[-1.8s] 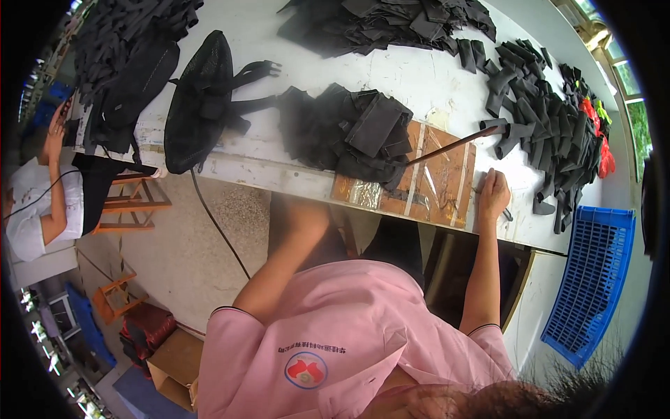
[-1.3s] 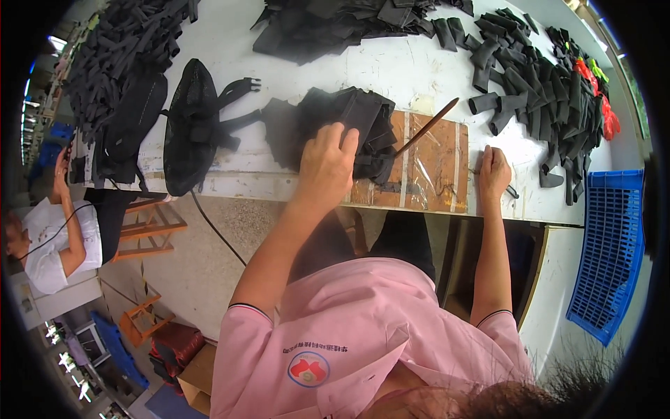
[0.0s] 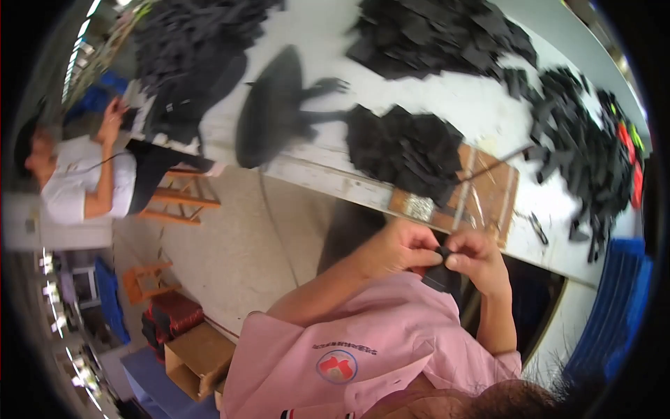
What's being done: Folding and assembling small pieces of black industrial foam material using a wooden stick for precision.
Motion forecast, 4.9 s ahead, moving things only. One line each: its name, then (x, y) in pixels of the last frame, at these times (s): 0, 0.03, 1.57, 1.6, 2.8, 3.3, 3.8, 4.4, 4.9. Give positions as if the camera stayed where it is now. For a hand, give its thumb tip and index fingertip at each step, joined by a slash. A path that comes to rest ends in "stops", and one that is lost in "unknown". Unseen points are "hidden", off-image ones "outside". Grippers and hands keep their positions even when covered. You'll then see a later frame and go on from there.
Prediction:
black foam sleeve: (442, 269) (440, 271) (418, 214) (422, 213) (443, 228) (481, 172) (469, 158) (467, 155) (466, 147)
left hand: (437, 260)/(436, 260) (435, 258)/(436, 258) (436, 231)/(436, 225) (434, 227)/(434, 222) (459, 230)/(462, 212) (511, 164)/(520, 156) (481, 151)/(493, 147) (486, 158)/(492, 137) (510, 153)/(510, 144)
right hand: (446, 262)/(449, 254) (444, 259)/(447, 253) (442, 242)/(448, 235) (443, 240)/(448, 233) (481, 224)/(474, 228) (533, 162)/(517, 177) (500, 153)/(493, 173) (495, 156)/(490, 174) (480, 168)/(490, 169)

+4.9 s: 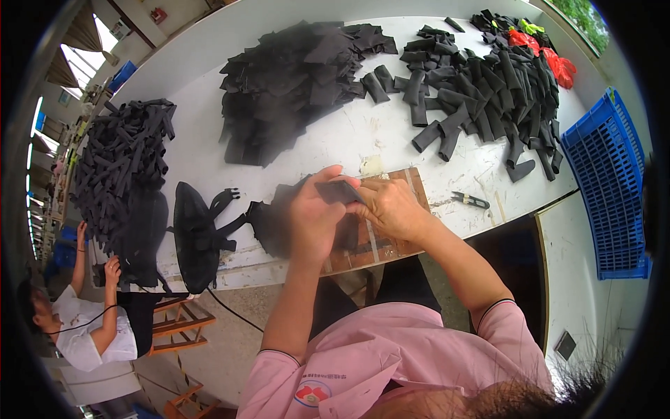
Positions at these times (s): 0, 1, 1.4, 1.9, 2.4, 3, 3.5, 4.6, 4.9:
black foam sleeve: (339, 193) (342, 196) (387, 177) (372, 194) (457, 59) (454, 97) stops
black foam sleeve: hidden hidden hidden hidden hidden (313, 199) (363, 273) (367, 287) (365, 293)
left hand: (345, 193)/(345, 182) (313, 189)/(320, 178) (342, 188)/(340, 186) (320, 206)/(316, 178) (309, 211)/(310, 206) (335, 209)/(333, 209) (350, 264)/(347, 261) (354, 293)/(356, 287) (352, 301)/(355, 293)
right hand: (348, 211)/(362, 201) (346, 214)/(365, 212) (374, 215)/(382, 184) (361, 212)/(374, 211) (410, 92)/(384, 114) (398, 213)/(394, 223) (357, 277)/(362, 243) (370, 291)/(370, 289) (367, 297)/(370, 294)

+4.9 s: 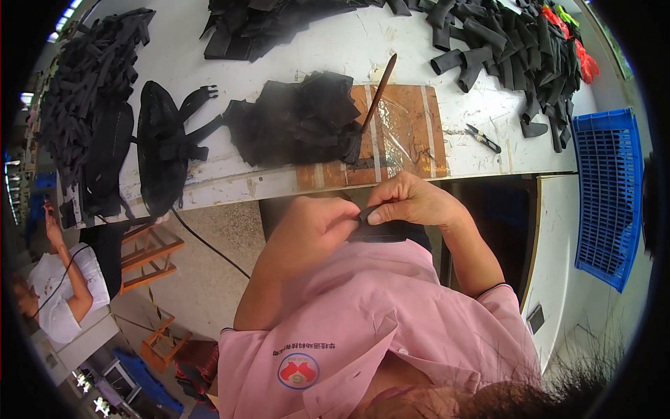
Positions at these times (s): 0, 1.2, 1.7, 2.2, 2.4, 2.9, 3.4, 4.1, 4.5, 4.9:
black foam sleeve: (367, 217) (361, 161) (383, 188) (389, 91) (370, 67) (375, 99) (350, 79) (375, 87) (355, 91) (364, 100)
left hand: (351, 225)/(356, 216) (337, 173)/(339, 161) (376, 198)/(371, 158) (363, 78)/(372, 56) (339, 53)/(365, 31) (365, 113)/(361, 91) (329, 79)/(333, 73) (401, 86)/(397, 69) (320, 70)/(336, 65) (358, 77)/(361, 68)
right hand: (370, 221)/(371, 219) (366, 179)/(363, 182) (405, 159)/(392, 170) (400, 58)/(405, 78) (391, 42)/(390, 67) (377, 86)/(375, 106) (366, 109)/(379, 80) (371, 118)/(383, 119) (358, 120)/(383, 120) (367, 120)/(389, 126)

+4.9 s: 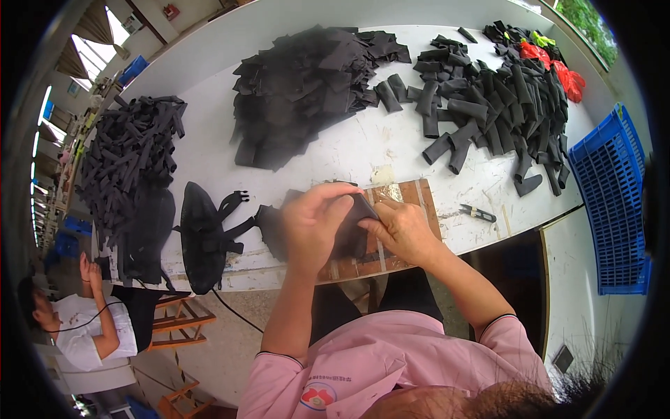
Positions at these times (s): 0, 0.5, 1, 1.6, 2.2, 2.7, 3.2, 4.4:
black foam sleeve: hidden hidden (310, 205) (365, 289) (372, 297) (368, 271) (362, 239) (371, 243)
left hand: (348, 198)/(350, 189) (354, 221)/(348, 208) (322, 218)/(319, 216) (335, 274)/(348, 269) (353, 289)/(357, 282) (370, 276)/(360, 278) (362, 276)/(356, 261) (351, 228)/(356, 206)
right hand: (364, 223)/(383, 225) (422, 163)/(404, 176) (398, 234)/(401, 235) (373, 277)/(376, 277) (373, 286)/(376, 283) (366, 282)/(371, 268) (373, 260)/(374, 258) (380, 212)/(380, 225)

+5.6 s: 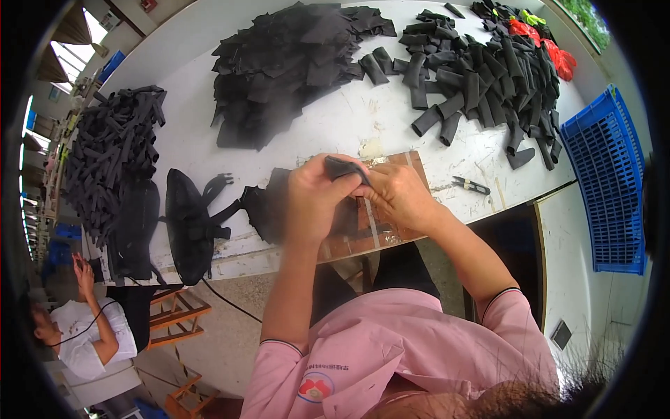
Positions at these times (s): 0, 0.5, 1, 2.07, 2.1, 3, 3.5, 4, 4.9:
black foam sleeve: (344, 171) (354, 181) (340, 179) hidden hidden hidden hidden hidden hidden
black foam sleeve: hidden hidden hidden (299, 200) (304, 205) (347, 244) (346, 257) (339, 242) (356, 277)
left hand: (360, 175)/(358, 165) (331, 174)/(338, 161) (315, 168)/(324, 162) (260, 205)/(263, 191) (264, 214)/(270, 199) (308, 230)/(315, 220) (338, 257)/(338, 254) (328, 241)/(329, 238) (350, 282)/(354, 246)
right hand: (357, 194)/(369, 189) (359, 192)/(374, 188) (351, 198)/(368, 202) (326, 216)/(317, 225) (326, 209)/(315, 217) (347, 257)/(358, 242) (357, 271)/(356, 257) (343, 248)/(347, 236) (365, 254)/(362, 257)

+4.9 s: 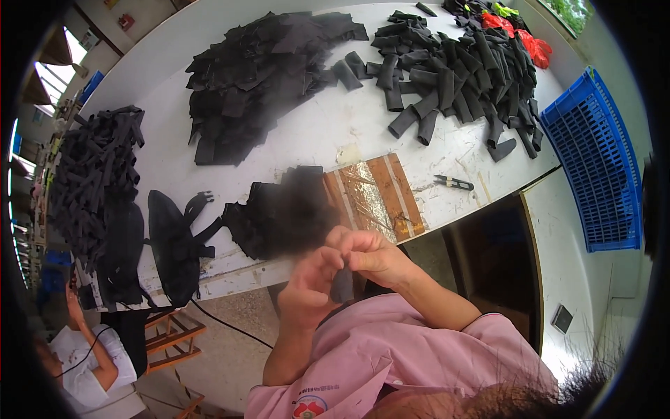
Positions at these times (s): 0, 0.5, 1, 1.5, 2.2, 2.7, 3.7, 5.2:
black foam sleeve: (342, 283) (329, 228) (324, 184) (337, 184) (337, 186) (320, 194) hidden hidden
black foam sleeve: hidden hidden hidden hidden hidden hidden (315, 258) (338, 234)
left hand: (337, 288)/(337, 252) (320, 231)/(315, 221) (303, 175)/(316, 161) (322, 190)/(324, 177) (350, 192)/(344, 182) (287, 189)/(293, 179) (307, 249)/(302, 235) (336, 243)/(323, 230)
right hand: (350, 259)/(347, 262) (336, 226)/(344, 225) (333, 163)/(340, 183) (343, 193)/(345, 180) (336, 208)/(341, 203) (331, 211)/(354, 206) (325, 259)/(335, 228) (352, 234)/(348, 226)

